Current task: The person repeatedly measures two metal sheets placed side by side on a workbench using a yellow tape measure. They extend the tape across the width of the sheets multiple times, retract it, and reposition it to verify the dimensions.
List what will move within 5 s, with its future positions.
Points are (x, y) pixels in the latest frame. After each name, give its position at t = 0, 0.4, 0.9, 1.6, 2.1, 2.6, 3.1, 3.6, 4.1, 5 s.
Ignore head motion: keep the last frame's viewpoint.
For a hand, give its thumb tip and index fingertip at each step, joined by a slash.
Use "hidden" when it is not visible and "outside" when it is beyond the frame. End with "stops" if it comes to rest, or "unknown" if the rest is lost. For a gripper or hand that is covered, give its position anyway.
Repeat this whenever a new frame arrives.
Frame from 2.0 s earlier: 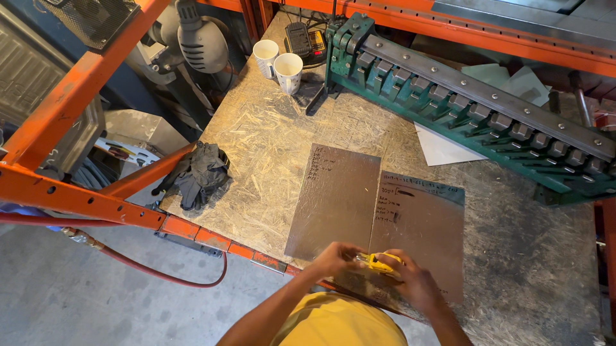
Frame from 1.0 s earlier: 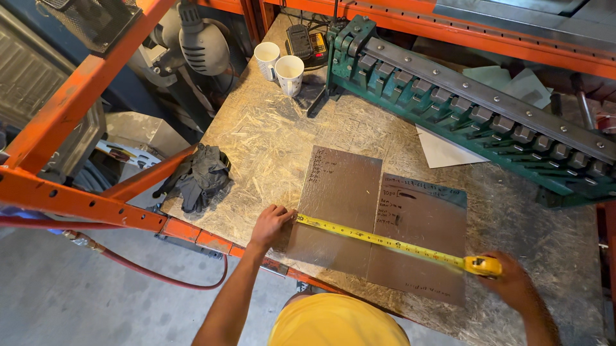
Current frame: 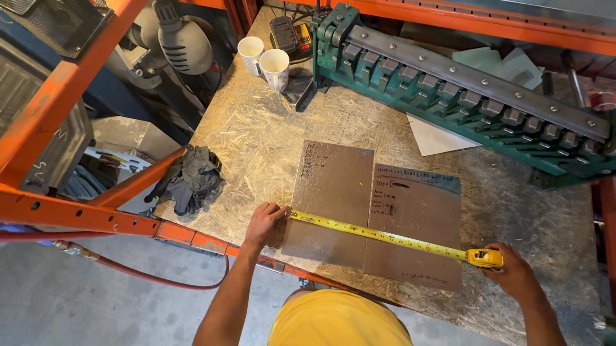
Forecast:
yellow tape measure: (485, 258) (479, 256) (416, 245) (391, 249) (477, 264) (500, 275) (499, 274) (471, 263) (393, 249) (383, 234)
left hand: (283, 218)/(289, 206) (289, 217)/(291, 207) (345, 239)/(348, 230) (372, 254)/(371, 246) (370, 252)/(373, 242) (370, 252)/(374, 242) (371, 252)/(374, 242) (371, 251)/(373, 241) (370, 251)/(373, 241) (270, 230)/(279, 215)
right hand: (482, 274)/(486, 248) (480, 271)/(482, 246) (415, 262)/(416, 234) (393, 269)/(389, 240) (475, 279)/(479, 256) (501, 290)/(502, 262) (499, 289)/(502, 264) (473, 280)/(473, 250) (390, 265)/(394, 240) (388, 251)/(383, 226)

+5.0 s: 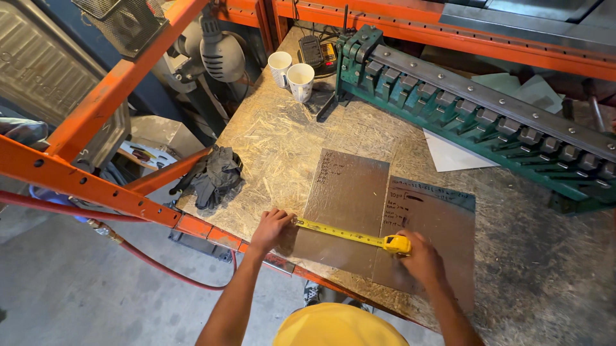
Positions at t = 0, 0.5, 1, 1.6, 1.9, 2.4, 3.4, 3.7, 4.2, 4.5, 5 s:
yellow tape measure: (397, 244) (399, 244) (396, 244) (376, 251) (389, 253) (394, 250) (394, 250) (394, 250) (393, 250) (394, 250) (389, 259)
left hand: (286, 230)/(295, 216) (289, 229)/(297, 221) (309, 234)/(311, 221) (354, 254)/(359, 244) (363, 264)/(366, 254) (342, 243)/(345, 239) (328, 231)/(330, 214) (328, 231)/(330, 214) (326, 231)/(328, 215) (326, 234)/(329, 221) (350, 268)/(360, 254)
right hand: (401, 259)/(398, 234) (403, 260)/(400, 235) (395, 258)/(399, 234) (370, 267)/(378, 240) (384, 259)/(402, 247) (417, 254)/(419, 243) (446, 266)/(455, 251) (437, 259)/(445, 249) (391, 257)/(400, 232) (391, 260)/(401, 233) (382, 276)/(392, 247)

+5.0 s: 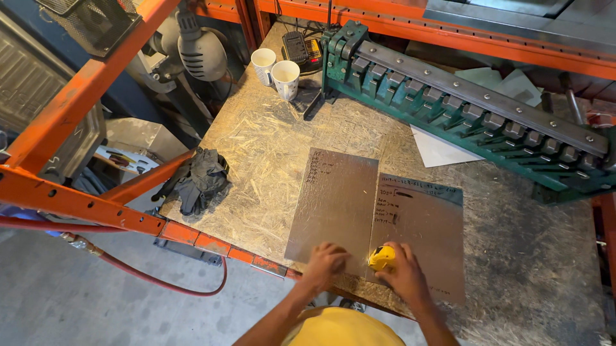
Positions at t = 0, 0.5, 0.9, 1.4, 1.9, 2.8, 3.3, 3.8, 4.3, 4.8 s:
yellow tape measure: (382, 258) (380, 264) (380, 260) (414, 250) (420, 248) (419, 250) (402, 259) (451, 271) (521, 300) (521, 298)
left hand: (344, 270)/(353, 255) (372, 273)/(375, 256) (351, 262)/(349, 251) (286, 228)/(285, 215) (294, 229)/(291, 215) (298, 231)/(300, 222) (373, 263)/(376, 255) (368, 260)/(369, 252) stops
right hand: (377, 276)/(385, 246) (378, 281)/(383, 254) (379, 276)/(379, 250) (414, 265)/(414, 235) (419, 262)/(418, 236) (416, 261)/(418, 237) (405, 277)/(398, 247) (448, 284)/(448, 258) (515, 313)/(523, 288) (512, 311)/(521, 287)

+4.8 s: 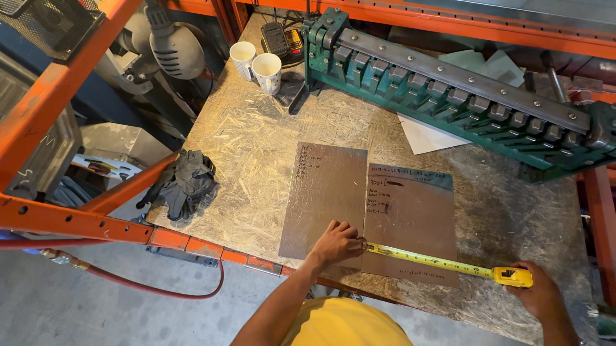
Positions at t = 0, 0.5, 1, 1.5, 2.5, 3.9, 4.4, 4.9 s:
yellow tape measure: (512, 277) (512, 275) (412, 250) (382, 242) (382, 229) (371, 237) (376, 239) (380, 242)
left hand: (363, 252)/(366, 242) (363, 251)/(366, 241) (362, 251)/(366, 243) (363, 249)/(367, 238) (271, 228)/(277, 213) (343, 242)/(345, 233) (357, 251)/(356, 244) (365, 253)/(361, 250)
right hand: (505, 290)/(512, 266) (508, 290)/(513, 266) (409, 267)/(408, 245) (375, 256)/(381, 237) (384, 246)/(384, 222) (368, 254)/(372, 230) (370, 255)/(382, 229) (378, 253)/(389, 230)

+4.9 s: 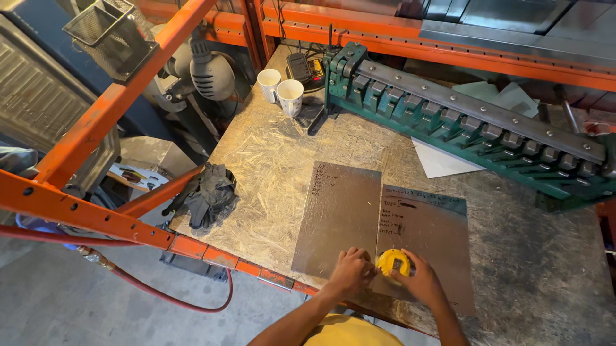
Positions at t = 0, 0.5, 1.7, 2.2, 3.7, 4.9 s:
yellow tape measure: (393, 263) (393, 265) (393, 265) (393, 265) (389, 266) (418, 255)
left hand: (378, 272)/(374, 269) (328, 256)/(330, 228) (324, 263)/(328, 232) (355, 268)/(357, 254) (358, 271)/(362, 275) (299, 235)/(305, 226)
right hand: (391, 273)/(403, 250) (436, 283)/(453, 254) (436, 286)/(444, 261) (404, 273)/(411, 248) (389, 285)/(394, 254) (425, 270)/(418, 242)

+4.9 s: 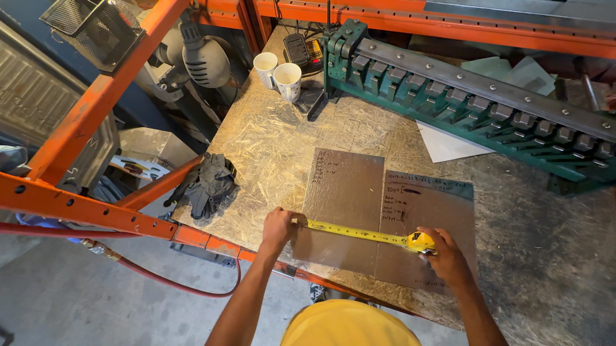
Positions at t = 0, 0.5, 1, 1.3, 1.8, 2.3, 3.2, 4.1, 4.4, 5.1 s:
yellow tape measure: (420, 242) (420, 242) (420, 243) (408, 247) (414, 250) (523, 276) (527, 278) (410, 251) (399, 248) (515, 262)
left hand: (298, 224)/(304, 215) (301, 223)/(306, 216) (318, 224)/(324, 218) (374, 243)/(377, 229) (392, 252)/(399, 230) (382, 246)/(386, 229) (381, 247)/(384, 231) (388, 254)/(398, 234) (375, 250)/(383, 230) (297, 217)/(304, 199)
right hand: (426, 257)/(419, 229) (432, 258)/(420, 230) (431, 259)/(421, 231) (422, 264)/(408, 237) (427, 268)/(414, 238) (526, 289)/(528, 261) (530, 292)/(533, 265) (410, 270)/(413, 243) (401, 265)/(403, 238) (511, 276)/(524, 253)

